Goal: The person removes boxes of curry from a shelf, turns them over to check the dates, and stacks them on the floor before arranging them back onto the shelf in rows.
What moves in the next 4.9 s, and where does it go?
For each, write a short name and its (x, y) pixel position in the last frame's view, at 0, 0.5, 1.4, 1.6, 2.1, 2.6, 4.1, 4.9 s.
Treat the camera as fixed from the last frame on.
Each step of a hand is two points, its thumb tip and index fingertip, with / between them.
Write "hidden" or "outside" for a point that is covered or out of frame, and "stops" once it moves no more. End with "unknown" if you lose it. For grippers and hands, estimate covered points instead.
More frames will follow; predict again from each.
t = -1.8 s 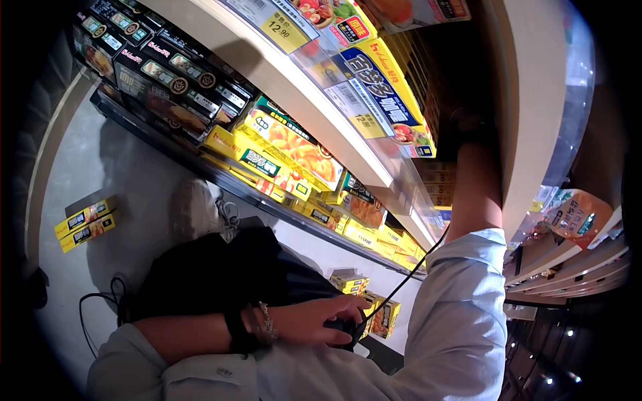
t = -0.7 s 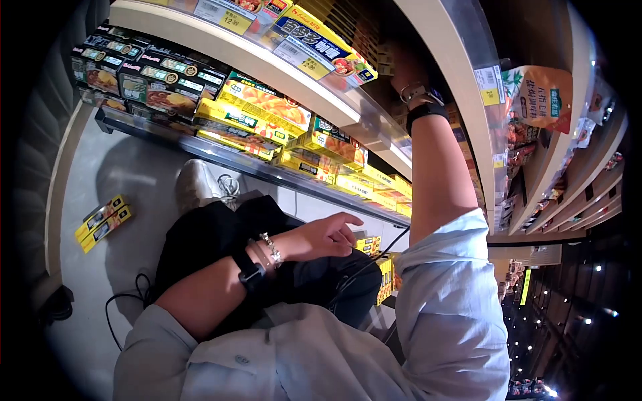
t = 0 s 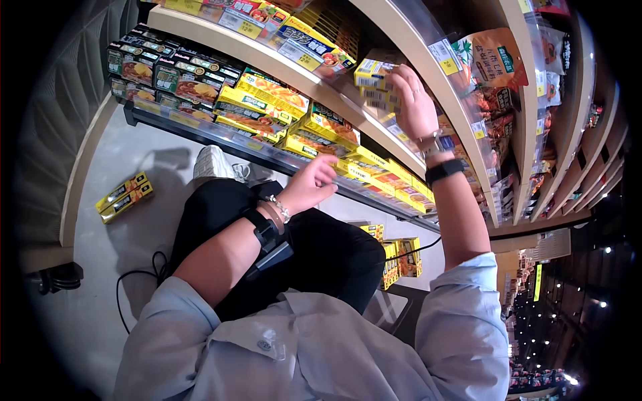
bunch of three yellow curry boxes: (379, 83) (369, 250) (407, 252) (402, 253) (403, 262) stops
left hand: (334, 186)/(334, 157) (357, 281)/(358, 238) (344, 269)/(346, 261) (342, 272)/(345, 263) (344, 278)/(348, 270) (367, 277)/(372, 257) (342, 215)/(353, 212) (342, 271)/(346, 255)
right hand: (400, 97)/(389, 76) (364, 288)/(409, 226) (402, 265)/(423, 248) (397, 266)/(416, 247) (406, 236)/(425, 215) (368, 46)/(365, 35) (364, 19)/(368, 12) (365, 66)/(389, 42)

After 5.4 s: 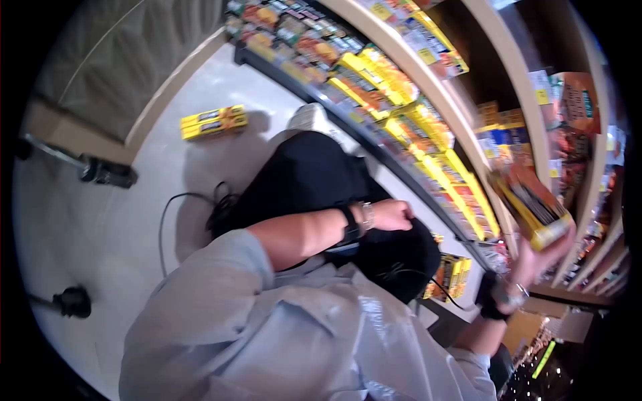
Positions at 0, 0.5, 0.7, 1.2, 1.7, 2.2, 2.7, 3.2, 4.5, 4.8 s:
pair of yellow curry boxes: (213, 122) (213, 122) (213, 122) (230, 102) (396, 283) (399, 301) (423, 294) (465, 232) (433, 231) (432, 235)
yellow and blue curry box: (530, 206) (408, 321) (395, 316) (439, 290) (399, 316) (378, 311) (400, 306) (453, 237) (430, 216) (430, 216)
left hand: (408, 225)/(410, 215) (334, 117)/(345, 105) (226, 90)/(234, 66) (222, 116)/(216, 98) (381, 290)/(397, 267) (377, 314)/(397, 268) (397, 317)/(417, 268) (392, 238)/(408, 209) (387, 219)/(397, 201) (387, 218)/(396, 201)
right hand: (525, 219)/(567, 215) (424, 322)/(401, 303) (400, 332)/(388, 312) (436, 304)/(439, 289) (401, 325)/(419, 312) (387, 329)/(403, 302) (405, 318)/(432, 284) (462, 238)/(471, 220) (426, 242)/(434, 225) (426, 238)/(433, 229)

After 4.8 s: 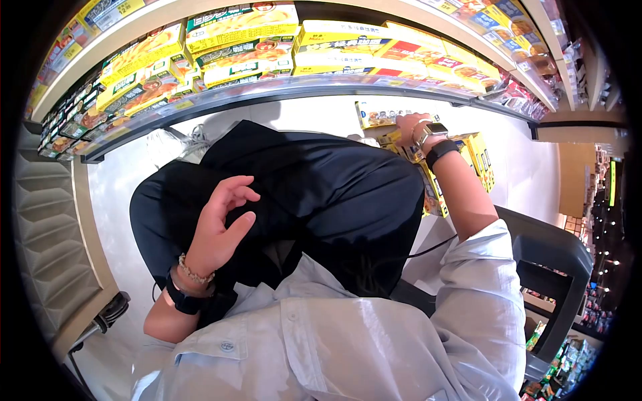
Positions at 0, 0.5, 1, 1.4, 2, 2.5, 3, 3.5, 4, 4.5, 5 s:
yellow and blue curry box: (381, 113) (362, 115) (362, 119) (415, 119) (424, 135) stops
left hand: (252, 214)/(252, 178) (255, 210)/(256, 176) (255, 213)/(259, 181) (254, 219)/(261, 190) (262, 220)/(266, 197) (256, 225)/(261, 201) (253, 230)/(260, 202) (251, 227)/(259, 201) (256, 227)/(264, 200) (253, 225)/(260, 199) (260, 215)/(266, 200)
right hand: (397, 143)/(403, 123) (369, 120)/(360, 94) (381, 119)/(357, 98) (424, 124)/(410, 95) (390, 92)/(376, 60) unknown

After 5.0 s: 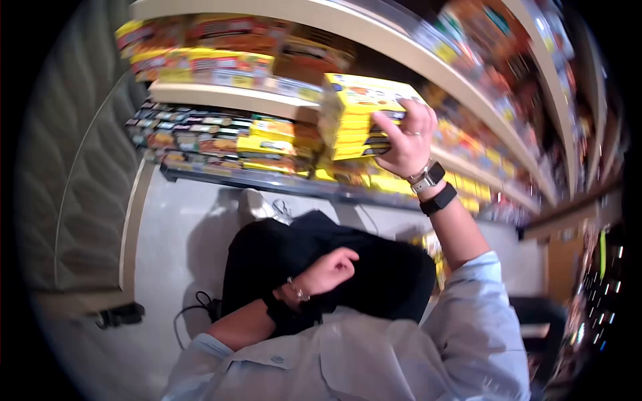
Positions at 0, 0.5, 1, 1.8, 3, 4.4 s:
bunch of yellow curry boxes: (366, 115) (496, 295) (465, 294) (482, 252) (478, 259) (478, 259)
left hand: (352, 269)/(356, 261) (349, 274)/(356, 260) (347, 274)/(352, 261) (348, 272)/(355, 258) (401, 307)/(399, 289) (395, 269)/(404, 254)
right hand: (378, 142)/(376, 110) (485, 309)/(519, 291) (458, 306)/(488, 292) (481, 263)/(496, 238) (438, 178)/(439, 147) (326, 62)/(327, 31)

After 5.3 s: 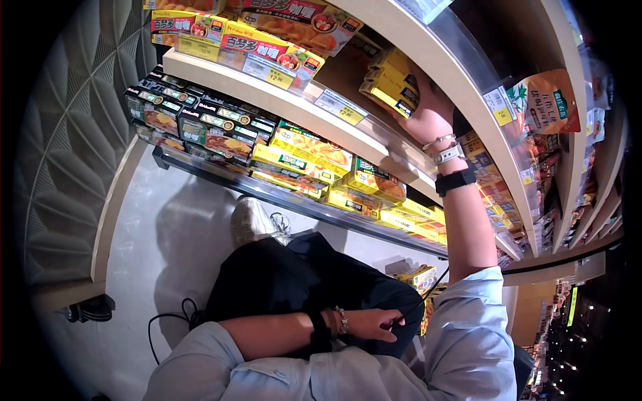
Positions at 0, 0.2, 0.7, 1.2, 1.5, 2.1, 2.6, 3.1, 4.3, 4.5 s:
bunch of yellow curry boxes: (393, 85) (400, 90) (446, 176) (509, 314) (440, 353) (401, 344) (418, 356) stops
bunch of yellow curry boxes: hidden hidden hidden (376, 58) (376, 58) (376, 58) (376, 58) (372, 58) (377, 75) (383, 84)
left hand: (395, 337)/(403, 321) (392, 341)/(400, 325) (382, 344)/(390, 331) (368, 330)/(380, 317) (372, 324)/(374, 312) (369, 318)/(372, 310) (375, 335)/(367, 335) (404, 317)/(410, 305) (393, 291)/(401, 279) (391, 293)/(400, 276)
right hand: (397, 106)/(413, 63) (404, 118)/(421, 74) (422, 189)/(444, 164) (485, 322)/(520, 312) (431, 356)/(456, 351) (396, 340)/(410, 349) (455, 288)/(462, 277) (382, 69)/(380, 54) (374, 74)/(376, 42) (385, 91)/(391, 47)

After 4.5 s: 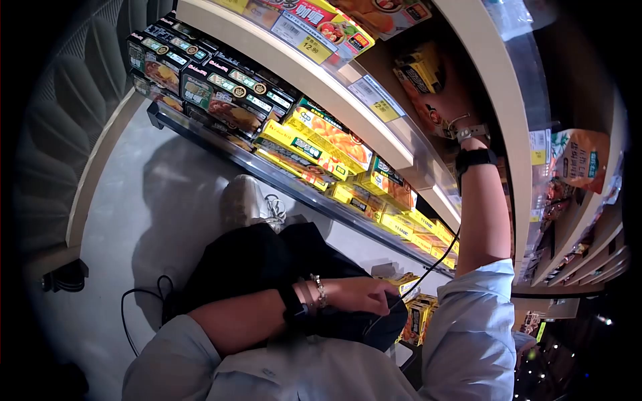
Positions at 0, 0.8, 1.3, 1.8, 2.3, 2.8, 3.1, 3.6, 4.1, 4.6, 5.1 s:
bunch of yellow curry boxes: (423, 85) (450, 157) (474, 371) (384, 359) (389, 353) (389, 353) (389, 353) (396, 356) (396, 356) hidden hidden
left hand: (386, 310)/(395, 291) (381, 288)/(393, 270) (383, 287)/(385, 268) (373, 278)/(376, 262) (376, 278)/(378, 261) unknown
right hand: (423, 92)/(441, 49) (446, 177)/(473, 143) (458, 369)/(487, 365) (388, 354)/(394, 359) (387, 339)/(398, 356) (383, 341)/(402, 352) (384, 344)/(403, 352) (419, 338)/(428, 341) (435, 114)/(425, 97) (397, 53)/(402, 35) (398, 53)/(405, 41)

